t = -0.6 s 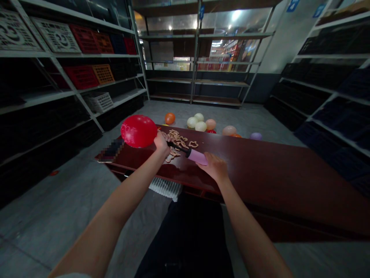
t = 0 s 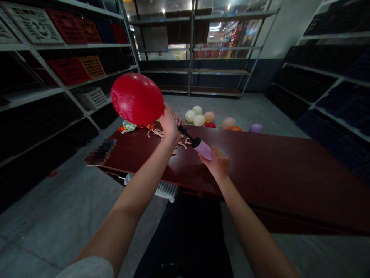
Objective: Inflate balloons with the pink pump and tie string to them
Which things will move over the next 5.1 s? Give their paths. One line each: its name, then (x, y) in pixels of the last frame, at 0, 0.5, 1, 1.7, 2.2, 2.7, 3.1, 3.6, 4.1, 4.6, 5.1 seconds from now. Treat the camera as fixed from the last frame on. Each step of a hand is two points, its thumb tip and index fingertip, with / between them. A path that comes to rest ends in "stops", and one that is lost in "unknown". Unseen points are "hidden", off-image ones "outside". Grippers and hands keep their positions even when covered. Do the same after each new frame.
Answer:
red Hello Kitty balloon: (137, 99) (138, 129) (93, 116) (157, 100) (114, 121) (125, 91) (157, 103) (99, 128) (125, 101) (141, 122) (93, 117)
pink hand pump: (199, 146) (192, 151) (189, 153) (202, 147) (188, 153) (199, 145) (201, 144) (187, 155) (197, 145) (193, 148) (188, 151)
left hand: (166, 104)/(172, 117) (164, 127)/(166, 134) (130, 115)/(135, 126) (185, 112)/(189, 127) (147, 123)/(149, 132) (160, 95)/(167, 110) (185, 111)/(188, 126) (135, 124)/(138, 135) (153, 98)/(160, 112) (170, 120)/(172, 131) (132, 116)/(135, 125)
right hand: (201, 153)/(208, 150) (197, 157)/(204, 154) (195, 158)/(202, 154) (202, 152)/(210, 149) (195, 159)/(201, 156) (201, 153)/(207, 149) (204, 152)/(210, 149) (196, 159)/(199, 156) (201, 152)/(206, 150) (198, 154)/(203, 152) (195, 156)/(200, 153)

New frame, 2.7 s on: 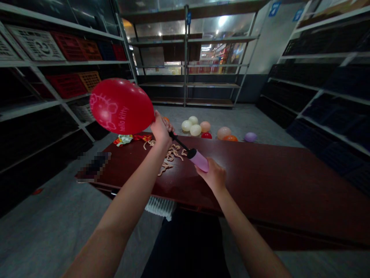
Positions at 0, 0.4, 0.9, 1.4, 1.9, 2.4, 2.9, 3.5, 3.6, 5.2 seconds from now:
red Hello Kitty balloon: (121, 107) (153, 117) (93, 142) (121, 115) (137, 135) (88, 131) (141, 110) (123, 152) (106, 149) (101, 143)
pink hand pump: (195, 157) (198, 156) (184, 167) (194, 157) (189, 160) (185, 164) (198, 155) (183, 164) (183, 166) (184, 168)
left hand: (156, 109)/(163, 124) (181, 124)/(184, 138) (131, 138)/(134, 149) (149, 112)/(156, 125) (166, 133)/(168, 143) (128, 129)/(131, 138) (172, 117)/(177, 131) (154, 147)/(154, 152) (142, 145)/(142, 151) (141, 140)/(140, 149)
right hand: (198, 165)/(204, 161) (202, 164)/(207, 160) (193, 171)/(196, 168) (198, 164)/(203, 161) (195, 165)/(200, 163) (192, 168)/(197, 165) (199, 162)/(205, 159) (193, 170)/(196, 166) (192, 172)/(196, 167) (192, 174)/(197, 170)

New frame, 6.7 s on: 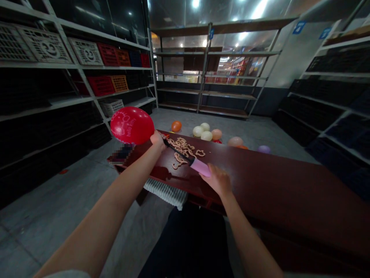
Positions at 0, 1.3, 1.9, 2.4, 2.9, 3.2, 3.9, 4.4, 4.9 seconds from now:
red Hello Kitty balloon: (132, 125) (135, 130) (157, 113) (160, 126) (133, 126) (144, 125) (134, 119) (127, 115) (168, 115)
pink hand pump: (196, 164) (197, 163) (208, 158) (202, 160) (197, 163) (203, 159) (199, 161) (199, 161) (210, 158)
left hand: (160, 130)/(160, 135) (162, 134)/(162, 139) (183, 119)/(186, 130) (185, 135)/(187, 143) (162, 132)/(162, 137) (170, 123)/(173, 132) unknown
right hand: (204, 171)/(208, 169) (204, 171)/(209, 168) (210, 165)/(216, 163) (206, 167)/(212, 165) (202, 170)/(208, 168) (207, 167)/(213, 165) (203, 169)/(210, 166) (203, 169)/(210, 166) (209, 164)/(217, 163)

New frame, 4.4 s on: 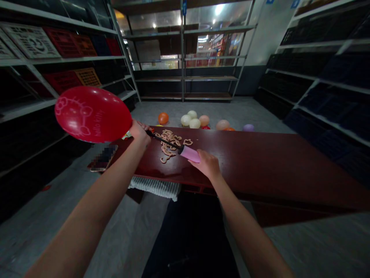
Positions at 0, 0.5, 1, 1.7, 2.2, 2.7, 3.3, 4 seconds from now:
red Hello Kitty balloon: (93, 114) (143, 107) (125, 128) (117, 106) (146, 116) (109, 127) (125, 116) hidden
pink hand pump: (186, 151) (196, 146) (186, 152) (194, 146) (193, 147) (186, 153) (192, 147) (188, 150)
left hand: (137, 118)/(140, 125) (174, 116)/(178, 127) (156, 129)/(156, 134) (152, 110)/(157, 118) (175, 125)/(176, 131) (146, 127)/(146, 132) (156, 118)/(159, 125) unknown
right hand: (191, 158)/(198, 154) (197, 152)/(204, 150) (192, 158)/(199, 154) (196, 153)/(204, 151) (196, 153)/(203, 151) (192, 159)/(198, 156) (196, 154)/(202, 152) (192, 158)/(199, 153)

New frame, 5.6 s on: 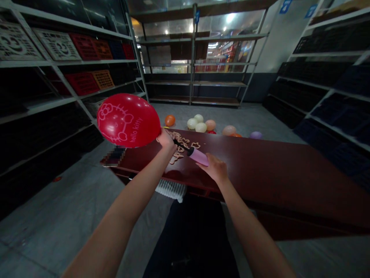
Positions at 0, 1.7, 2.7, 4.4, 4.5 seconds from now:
red Hello Kitty balloon: (128, 120) hidden hidden hidden (148, 132)
pink hand pump: (195, 154) (195, 155) (200, 148) (204, 154) (208, 156)
right hand: (198, 162)/(206, 157) (197, 163)/(205, 157) (202, 156)/(210, 153) (214, 163)/(216, 158) (218, 165)/(219, 160)

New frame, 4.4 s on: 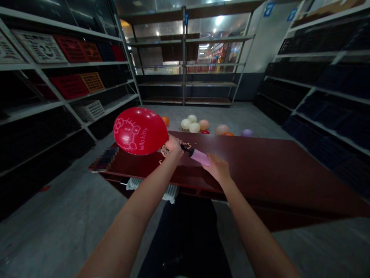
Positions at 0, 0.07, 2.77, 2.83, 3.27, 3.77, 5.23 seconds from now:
red Hello Kitty balloon: hidden (137, 135) (146, 128) (145, 124) (115, 126) (128, 113) (120, 125)

